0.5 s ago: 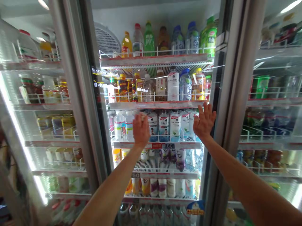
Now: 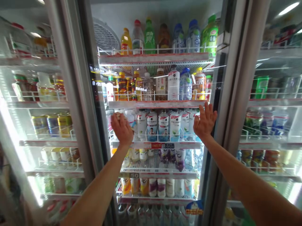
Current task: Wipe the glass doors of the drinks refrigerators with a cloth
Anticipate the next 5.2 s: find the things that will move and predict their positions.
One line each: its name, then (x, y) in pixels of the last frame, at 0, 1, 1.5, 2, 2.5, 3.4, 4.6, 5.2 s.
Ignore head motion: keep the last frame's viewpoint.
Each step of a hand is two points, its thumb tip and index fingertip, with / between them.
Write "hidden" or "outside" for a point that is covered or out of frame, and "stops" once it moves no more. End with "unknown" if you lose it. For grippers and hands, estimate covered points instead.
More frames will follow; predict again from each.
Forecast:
small whitish cloth: (118, 119) (116, 125) (135, 125) (157, 122) (151, 119) (137, 110) (111, 136) (120, 112)
left hand: (130, 122)/(127, 113) (128, 130)/(127, 122) (141, 131)/(142, 123) (158, 131)/(161, 123) (153, 128)/(155, 119) (140, 118)/(141, 108) (123, 141)/(123, 133) (132, 118)/(129, 108)

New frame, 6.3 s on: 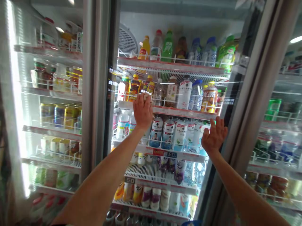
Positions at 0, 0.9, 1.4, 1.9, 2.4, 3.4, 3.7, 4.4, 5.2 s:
small whitish cloth: (145, 99) (179, 123) (170, 115) (134, 114) (129, 119) (129, 114) (163, 127) (151, 109) (206, 129)
left hand: (154, 108)/(155, 98) (176, 132)/(183, 124) (170, 124)/(175, 115) (141, 120)/(141, 111) (137, 127)/(136, 118) (137, 122)/(139, 113) (158, 132)/(166, 127) (151, 119)/(156, 108) (129, 124)/(123, 110)
right hand: (206, 129)/(211, 119) (207, 129)/(211, 119) (207, 129)/(212, 119) (206, 129)/(212, 119) (206, 129)/(211, 119) (207, 130)/(211, 119) (207, 130)/(211, 119) (181, 123)/(184, 112) (194, 126)/(202, 120)

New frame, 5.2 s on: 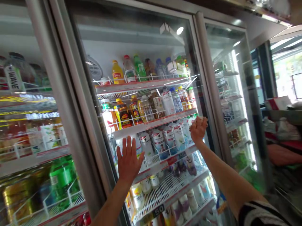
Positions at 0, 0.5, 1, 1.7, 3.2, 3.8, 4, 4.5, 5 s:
small whitish cloth: (200, 122) (186, 134) (169, 141) (196, 132) (175, 117) (166, 135) (186, 116) (173, 116) (164, 115)
right hand: (191, 123)/(193, 117) (180, 141)/(179, 132) (164, 153)/(160, 145) (191, 140)/(189, 133) (172, 127)/(169, 119) (167, 143)/(162, 136) (182, 124)/(180, 117) (172, 123)/(168, 115) (164, 124)/(159, 117)

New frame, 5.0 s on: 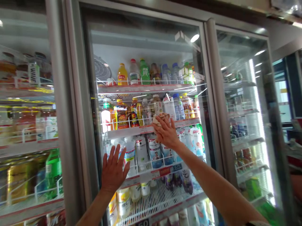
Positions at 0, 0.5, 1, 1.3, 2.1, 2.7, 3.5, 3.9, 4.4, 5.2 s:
small whitish cloth: (161, 121) (149, 115) (181, 118) (163, 140) (185, 156) (167, 151) (176, 139) (183, 131) (182, 127) (166, 124)
left hand: (130, 161)/(126, 149) (130, 160)/(126, 149) (130, 160)/(126, 149) (130, 160)/(126, 149) (131, 180)/(129, 169) (131, 179)/(130, 169) (130, 181)/(129, 169) (127, 142)/(125, 130) stops
right hand: (159, 130)/(155, 122) (145, 123)/(143, 113) (171, 123)/(174, 113) (162, 150)/(157, 141) (177, 164)/(177, 153) (162, 160)/(161, 149) (167, 146)/(171, 134) (176, 132)/(182, 121) (175, 131)/(180, 119) (165, 122)/(167, 113)

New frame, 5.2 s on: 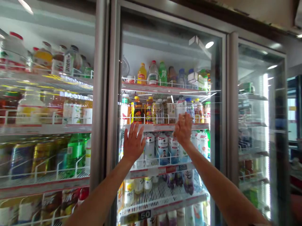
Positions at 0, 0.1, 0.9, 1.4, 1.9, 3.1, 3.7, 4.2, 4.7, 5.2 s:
small whitish cloth: (180, 125) (176, 123) (203, 120) (172, 113) (171, 111) (153, 109) (167, 111) (194, 114) (201, 112) (198, 117)
left hand: (145, 137)/(144, 127) (145, 137)/(144, 127) (147, 122)/(144, 109) (146, 122)/(144, 109) (146, 122)/(142, 110) (137, 116)/(132, 105) (138, 116)/(132, 104) (138, 116)/(132, 104) (154, 120)/(151, 108) (155, 119)/(151, 108)
right hand: (180, 123)/(182, 114) (174, 125)/(175, 116) (202, 118)/(205, 110) (172, 117)/(170, 108) (171, 113)/(170, 103) (151, 111)/(150, 102) (166, 113)/(166, 103) (191, 113)/(194, 104) (196, 113)/(199, 104) (194, 117)/(195, 109)

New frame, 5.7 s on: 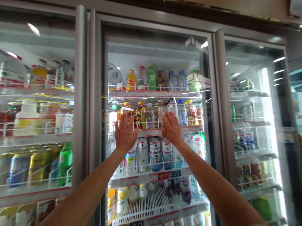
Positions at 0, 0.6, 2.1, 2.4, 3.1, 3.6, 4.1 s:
small whitish cloth: (166, 122) (169, 128) (162, 136) (192, 133) (177, 136) (186, 137) (165, 132)
left hand: (137, 129)/(134, 117) (138, 137)/(135, 125) (140, 143)/(136, 131) stops
right hand: (165, 124)/(164, 115) (168, 129)/(167, 119) (161, 139)/(161, 128) (188, 132)/(193, 122) (175, 135)/(178, 124) (183, 134)/(187, 124) (163, 135)/(161, 126)

